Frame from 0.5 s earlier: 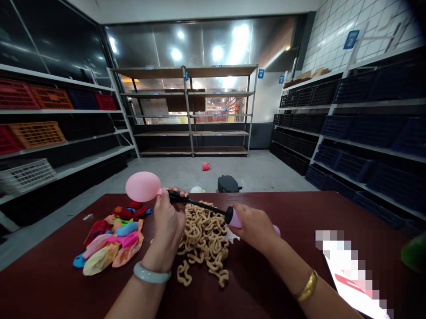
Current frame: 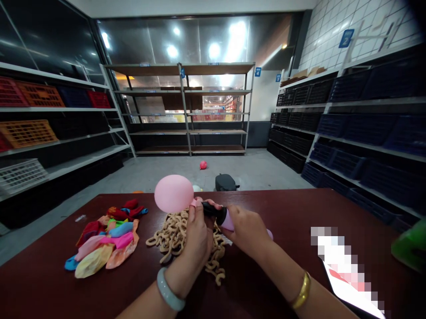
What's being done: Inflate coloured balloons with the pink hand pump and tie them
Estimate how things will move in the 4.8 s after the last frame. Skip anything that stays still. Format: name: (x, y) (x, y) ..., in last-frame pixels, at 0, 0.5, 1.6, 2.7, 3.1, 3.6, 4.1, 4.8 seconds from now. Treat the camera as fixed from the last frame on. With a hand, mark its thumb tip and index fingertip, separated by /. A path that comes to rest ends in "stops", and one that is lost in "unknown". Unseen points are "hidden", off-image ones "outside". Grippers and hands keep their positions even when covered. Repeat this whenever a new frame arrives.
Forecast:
light pink balloon: (174, 193) (141, 183) (168, 187) (167, 188) (163, 184) (116, 185) (166, 188) (120, 182)
left hand: (202, 201)/(203, 202) (170, 186)/(168, 190) (196, 197)/(196, 201) (201, 200)/(202, 204) (191, 195)/(188, 198) (160, 186)/(159, 190) (202, 201)/(201, 204) (159, 185)/(157, 189)

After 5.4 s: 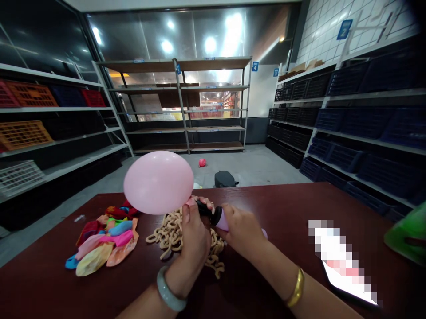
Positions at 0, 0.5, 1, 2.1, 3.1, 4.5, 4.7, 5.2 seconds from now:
light pink balloon: (158, 183) (157, 183) (113, 179) (124, 180) (163, 186) (158, 180) (127, 179) (130, 176)
left hand: (195, 198)/(197, 201) (189, 192)/(188, 196) (158, 184)/(156, 188) (164, 186)/(161, 189) (199, 198)/(198, 201) (197, 195)/(197, 199) (176, 188)/(176, 192) (170, 186)/(169, 190)

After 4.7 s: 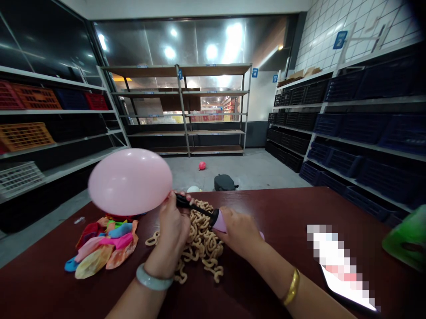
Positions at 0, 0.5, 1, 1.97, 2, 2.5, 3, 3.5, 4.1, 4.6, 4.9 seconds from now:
light pink balloon: (130, 182) (133, 179) (163, 180) (142, 183) (144, 184) (156, 183) (107, 183) (157, 185) (127, 182) (121, 183) (161, 180)
left hand: (178, 191)/(177, 194) (172, 188)/(170, 193) (199, 198)/(201, 198) (183, 192)/(183, 196) (186, 193)/(187, 196) (195, 196)/(195, 198) (159, 185)/(160, 189) (199, 199)/(201, 200) (171, 188)/(171, 192) (175, 189)/(175, 193) (201, 199)/(202, 200)

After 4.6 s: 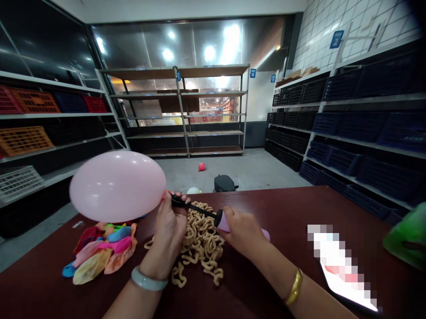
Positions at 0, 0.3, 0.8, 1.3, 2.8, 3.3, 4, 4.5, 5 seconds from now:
light pink balloon: (118, 186) (159, 182) (159, 178) (92, 189) (101, 188) (151, 183) (145, 184) (151, 179) (154, 179)
left hand: (173, 191)/(173, 195) (199, 201)/(201, 202) (191, 197)/(192, 200) (154, 186)/(156, 192) (155, 191)/(157, 195) (195, 204)/(197, 205) (193, 200)/(193, 201) (195, 199)/(196, 200) (197, 199)/(198, 200)
right hand: (219, 228)/(224, 213) (220, 228)/(224, 215) (217, 230)/(221, 217) (218, 231)/(222, 215) (219, 232)/(222, 216) (219, 231)/(220, 209) (218, 231)/(213, 209) stops

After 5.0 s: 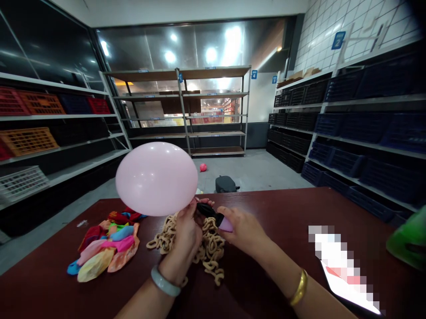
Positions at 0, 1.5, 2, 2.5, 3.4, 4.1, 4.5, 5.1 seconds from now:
light pink balloon: (157, 179) (193, 189) (193, 187) (194, 189) (239, 169) (151, 154) (142, 168) (156, 158)
pink and black hand pump: (228, 223) (260, 232) stops
left hand: (199, 200)/(199, 200) (221, 214)/(220, 211) unknown
right hand: (221, 230)/(217, 209) (221, 220)/(221, 216) (226, 214)/(224, 215) (223, 217)/(221, 214) (225, 209)/(227, 208) (177, 235)/(187, 229) (194, 198)/(194, 201) (196, 177)/(191, 168)

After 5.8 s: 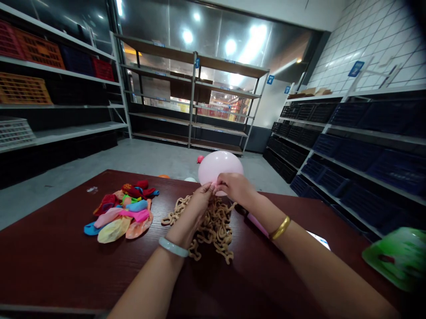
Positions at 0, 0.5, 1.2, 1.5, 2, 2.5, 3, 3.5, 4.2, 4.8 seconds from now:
light pink balloon: (221, 171) (225, 173) (227, 137) (249, 150) (251, 170) (244, 164) (244, 159) (225, 166) (232, 167) (234, 164)
beige elastic tie: (230, 204) (196, 174) (228, 181) (227, 185) (235, 192) (233, 203) (238, 203) (235, 199) (237, 203) (236, 204)
left hand: (219, 184)/(217, 189) (219, 186)/(215, 189) (238, 183)/(232, 184) (235, 188)/(231, 189) (236, 192)/(235, 194) (236, 198)/(238, 199) stops
right hand: (217, 186)/(218, 186) (210, 162)/(204, 166) (222, 185)/(214, 181) (236, 185)/(237, 192) (236, 204)/(234, 204) (238, 202)/(237, 200) (240, 199)/(241, 201) (241, 199)/(238, 197) (245, 198)/(242, 197) (240, 198)/(240, 196)

